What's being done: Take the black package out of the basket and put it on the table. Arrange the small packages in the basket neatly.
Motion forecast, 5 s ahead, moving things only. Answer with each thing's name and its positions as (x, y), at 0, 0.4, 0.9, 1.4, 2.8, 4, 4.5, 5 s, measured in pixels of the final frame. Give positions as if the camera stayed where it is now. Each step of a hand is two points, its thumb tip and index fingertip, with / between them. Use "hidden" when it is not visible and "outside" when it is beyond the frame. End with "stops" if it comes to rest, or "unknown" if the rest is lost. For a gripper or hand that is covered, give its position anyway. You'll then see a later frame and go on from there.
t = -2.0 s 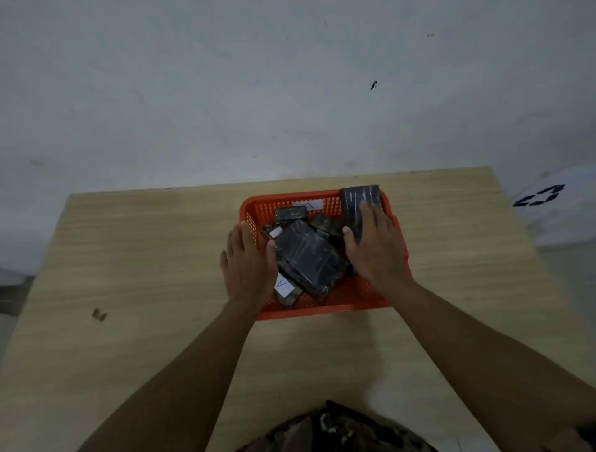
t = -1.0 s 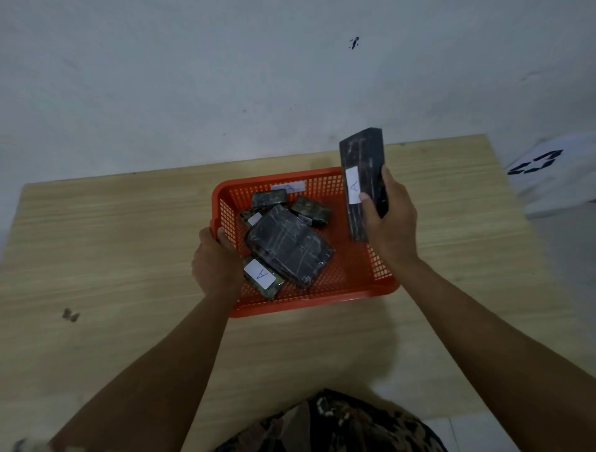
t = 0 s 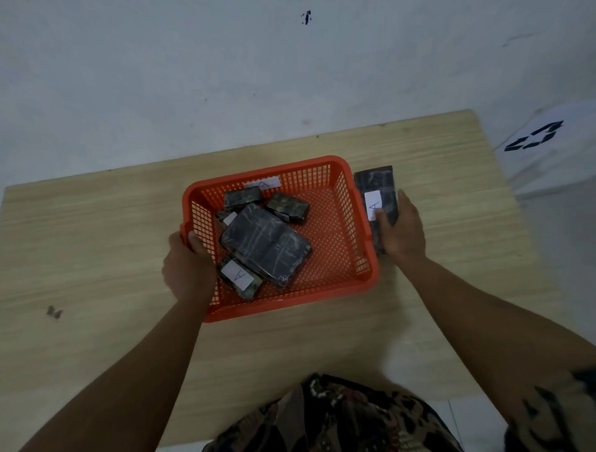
long black package: (378, 207) (366, 200) stops
wide rounded black package: (266, 244) (266, 244) (261, 245) (294, 208) (338, 147) stops
small brownish package with small label: (289, 207) (289, 207) (289, 207) (289, 207) (289, 207) (282, 212) (292, 213) (309, 202)
left hand: (189, 232)/(184, 240) (201, 223)/(178, 209) (250, 175)/(245, 163) (251, 172)/(247, 180) (251, 181)/(246, 186) (235, 188)/(232, 190) stops
right hand: (381, 209)/(391, 192) (351, 178)/(350, 167) (267, 253)/(285, 223) (304, 198)/(310, 201) (338, 167)/(334, 148) (286, 223)/(282, 198) (291, 211)/(308, 195) (317, 211)/(308, 192)

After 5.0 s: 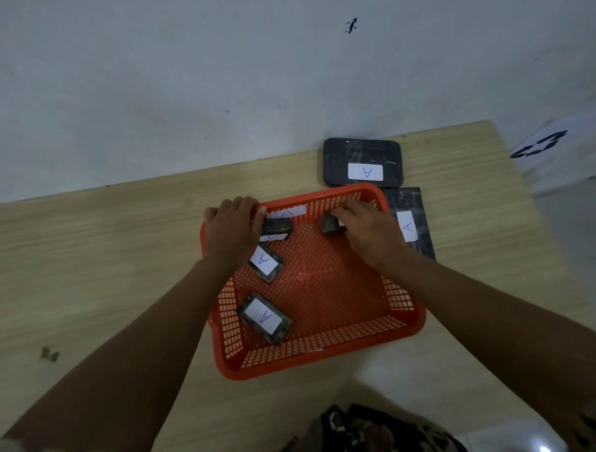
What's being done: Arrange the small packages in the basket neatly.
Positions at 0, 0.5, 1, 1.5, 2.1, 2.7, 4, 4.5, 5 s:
small black package: (275, 228) (273, 229) (276, 241) (305, 248) (303, 242) (300, 233) stops
small shiny wrapped package: (264, 262) (264, 262) (264, 262) (264, 262) (264, 262) (262, 265) (327, 273) (312, 270) (302, 266)
left hand: (260, 209)/(254, 211) (261, 209)/(253, 211) (260, 209)/(254, 210) (262, 211)/(256, 214) (260, 213)/(256, 214) (255, 215)/(251, 202) (211, 224)/(212, 233) stops
right hand: (347, 230)/(337, 210) (291, 240)/(287, 219) (278, 249)/(277, 229) (304, 247)/(313, 234) (304, 256)/(318, 232) (272, 257)/(273, 252) (330, 270)/(335, 257) (302, 285)/(325, 245) (285, 280)/(297, 249)

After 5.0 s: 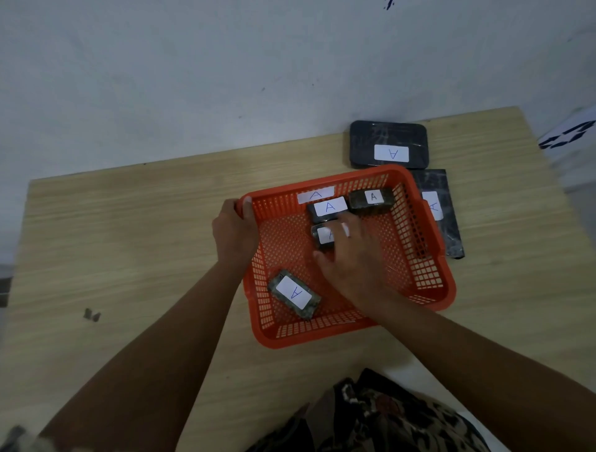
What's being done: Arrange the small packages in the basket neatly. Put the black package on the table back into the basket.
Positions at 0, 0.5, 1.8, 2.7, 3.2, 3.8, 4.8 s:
long black package: (441, 213) (441, 213) (441, 213) (441, 213) (441, 213) (433, 205) (330, 219)
small greenish wrapped package: (295, 294) (293, 293) (386, 222) (370, 225) (362, 231) stops
left hand: (245, 196)/(245, 207) (246, 196)/(247, 207) (309, 186)/(307, 185) (310, 184)/(300, 185) (312, 184)/(301, 183) (312, 186)/(303, 185) (312, 183)/(294, 172)
right hand: (314, 250)/(326, 222) (298, 300)/(279, 259) (403, 228)/(409, 195) (380, 237)/(371, 214) (420, 193)/(419, 184) (421, 208)/(440, 206) (325, 215)/(333, 187)

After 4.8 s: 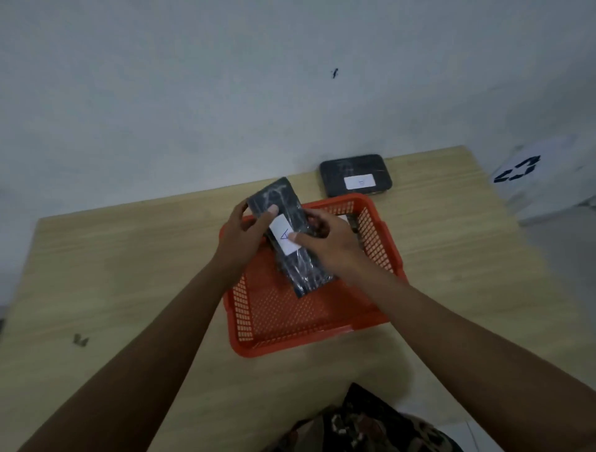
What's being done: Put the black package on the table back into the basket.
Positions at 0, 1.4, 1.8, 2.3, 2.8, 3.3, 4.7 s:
long black package: (292, 237) (254, 294) (264, 288) stops
wide rounded black package: (355, 176) (355, 176) (355, 176) (355, 176) (355, 176) (354, 172) (310, 183)
left hand: (275, 207)/(265, 200) (259, 264)/(253, 242) (254, 255)/(257, 237) (270, 268)/(264, 242) (270, 257)/(273, 235) (304, 206)/(294, 209) (268, 215)/(263, 218)
right hand: (289, 233)/(296, 211) (294, 209)/(293, 208) (294, 209)/(294, 208) (294, 209)/(293, 208) (294, 208)/(293, 206) (361, 163)/(365, 168) (322, 194)/(318, 152)

